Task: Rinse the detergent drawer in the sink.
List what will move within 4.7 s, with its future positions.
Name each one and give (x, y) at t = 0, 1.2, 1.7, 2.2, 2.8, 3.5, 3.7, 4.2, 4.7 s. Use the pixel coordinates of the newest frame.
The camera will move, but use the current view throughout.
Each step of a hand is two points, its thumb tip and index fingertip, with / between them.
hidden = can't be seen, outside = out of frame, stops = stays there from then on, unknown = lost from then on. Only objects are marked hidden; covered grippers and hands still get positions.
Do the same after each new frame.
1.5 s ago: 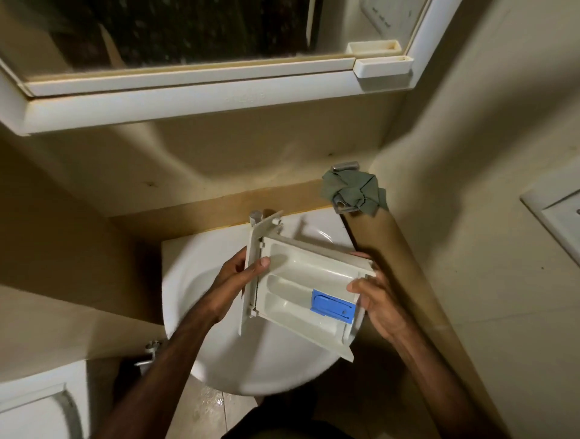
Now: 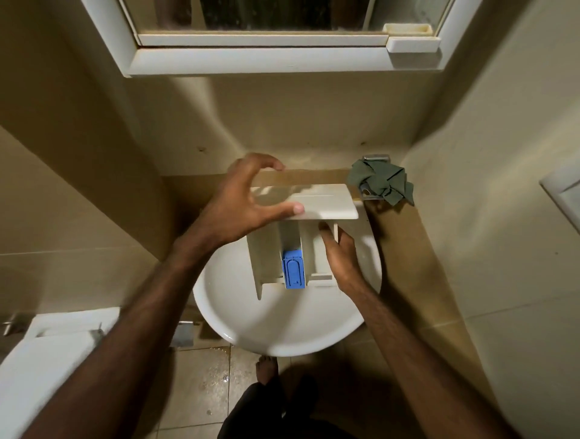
white detergent drawer with blue insert: (294, 241) (288, 252) (287, 240) (298, 222) (301, 223) (303, 228) (300, 227) (298, 237) (294, 246)
left hand: (298, 200)/(280, 168) (284, 230)/(276, 225) (281, 228)/(272, 221) (283, 236)/(271, 221) (285, 238)/(274, 225) (287, 241)/(278, 235) (288, 240)/(271, 230) (282, 247)/(271, 243) (236, 266)/(237, 256)
right hand: (320, 222)/(315, 224) (321, 231)/(315, 230) (320, 226)/(314, 229) (324, 242)/(332, 225) (337, 238)/(344, 222) (337, 240)/(336, 217) (340, 240)/(343, 230) (334, 243)/(338, 234) (329, 246)/(330, 242)

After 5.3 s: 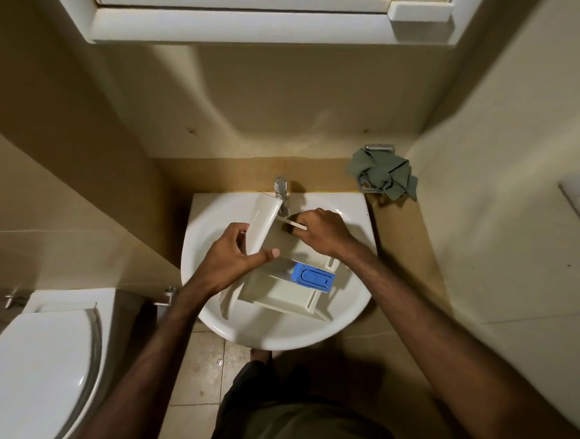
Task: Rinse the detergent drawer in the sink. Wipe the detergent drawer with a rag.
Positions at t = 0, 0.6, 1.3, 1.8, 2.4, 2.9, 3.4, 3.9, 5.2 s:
white detergent drawer with blue insert: (277, 266) (266, 253) (268, 254) (267, 258) (266, 251) (258, 250) (260, 251) (259, 252) (258, 240)
gray-green rag: (383, 172) (373, 165) (328, 171) (268, 226) (241, 217) (283, 216) (240, 226) (245, 224) (239, 231)
left hand: (277, 252)/(256, 232) (214, 225)/(239, 228) (215, 216)/(245, 227) (223, 214)/(247, 227) (227, 225)/(242, 228) (214, 211)/(240, 221) (220, 213)/(244, 222) (215, 204)/(240, 221) (210, 195)/(239, 214)
right hand: (285, 228)/(296, 237) (359, 169)/(389, 161) (336, 181)/(333, 158) (283, 241)/(283, 225) (242, 229)/(238, 219) (294, 231)/(283, 223) (267, 233)/(247, 221) (264, 233)/(250, 221) (259, 245)/(252, 234)

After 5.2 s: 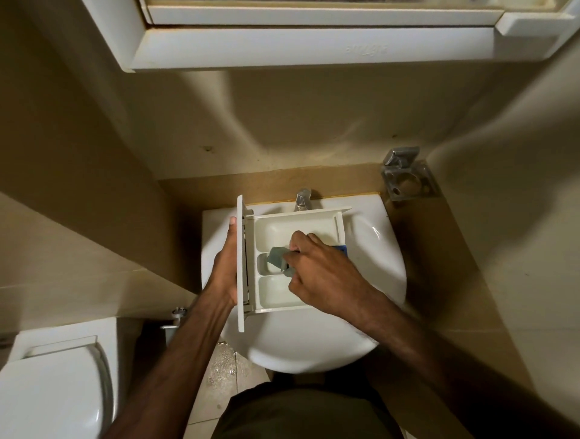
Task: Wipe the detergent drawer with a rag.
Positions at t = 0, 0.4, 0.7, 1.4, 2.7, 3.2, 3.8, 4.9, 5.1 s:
white detergent drawer with blue insert: (290, 261) (287, 255) (295, 256) (294, 259) (286, 253) (296, 265) (295, 264) (300, 269) (299, 265)
gray-green rag: (280, 260) (279, 252) (271, 259) (278, 258) (319, 251) (314, 267) (293, 267) (277, 270) (276, 267)
left hand: (236, 219)/(263, 233) (234, 220)/(265, 229) (240, 217)/(265, 230) (243, 219)/(268, 233) (233, 218)/(256, 233) (243, 222)/(266, 236) (242, 223)/(265, 239) (251, 226)/(273, 248) (247, 227)/(270, 244)
right hand: (303, 271)/(292, 260) (314, 283)/(304, 274) (287, 259)/(281, 263) (277, 256)/(294, 246) (341, 257)/(334, 242) (330, 261)/(317, 252) (295, 271)/(302, 256) (297, 297)/(281, 285) (300, 289)/(283, 283)

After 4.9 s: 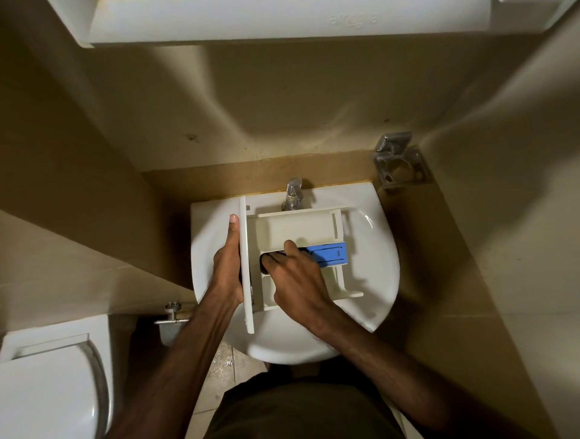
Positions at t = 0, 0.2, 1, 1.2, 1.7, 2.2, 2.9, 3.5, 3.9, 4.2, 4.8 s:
white detergent drawer with blue insert: (292, 260) (291, 256) (278, 238) (279, 237) (289, 243) (279, 241) (288, 240) (282, 230) (298, 240) stops
gray-green rag: (268, 262) (267, 259) (314, 252) (310, 251) (301, 265) (259, 289) (280, 271) (295, 218) (312, 237) (283, 282) (286, 267)
left hand: (240, 217)/(264, 239) (236, 219)/(261, 235) (224, 215)/(253, 217) (227, 212)/(259, 215) (231, 201)/(259, 210) (233, 220)/(265, 226) (239, 210)/(271, 217) (241, 207)/(267, 215) (249, 214)/(273, 221) (252, 204)/(288, 211) (250, 210)/(275, 218)
right hand: (290, 289)/(273, 277) (292, 280)/(275, 275) (343, 258)/(325, 240) (322, 265)/(317, 251) (312, 289)/(310, 278) (270, 286)/(257, 278) (297, 288)/(284, 284) (310, 219)/(301, 203) (273, 250)/(264, 240) (301, 316)/(295, 308) (290, 306)/(278, 294)

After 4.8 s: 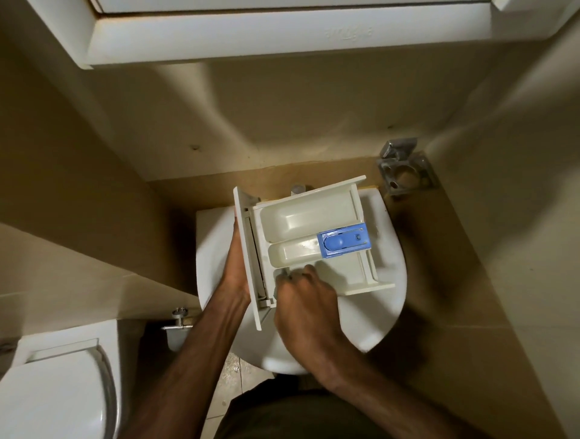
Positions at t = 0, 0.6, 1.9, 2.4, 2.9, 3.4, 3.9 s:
white detergent drawer with blue insert: (301, 249) (307, 257) (304, 263) (286, 252) (313, 268) (339, 278) (340, 281)
gray-green rag: (288, 276) (284, 232) (280, 271) (338, 313) (348, 334) (396, 344) (426, 338)
left hand: (252, 218)/(277, 227) (250, 208)/(275, 221) (249, 210)/(273, 231) (231, 209)/(254, 219) (280, 231)/(296, 240) (277, 248)/(298, 235) (320, 312)/(307, 256)
right hand: (292, 315)/(281, 303) (294, 232)/(288, 233) (285, 269)/(271, 261) (358, 298)/(338, 294) (349, 299)/(332, 306) (372, 301)/(354, 295) (388, 295)/(369, 291)

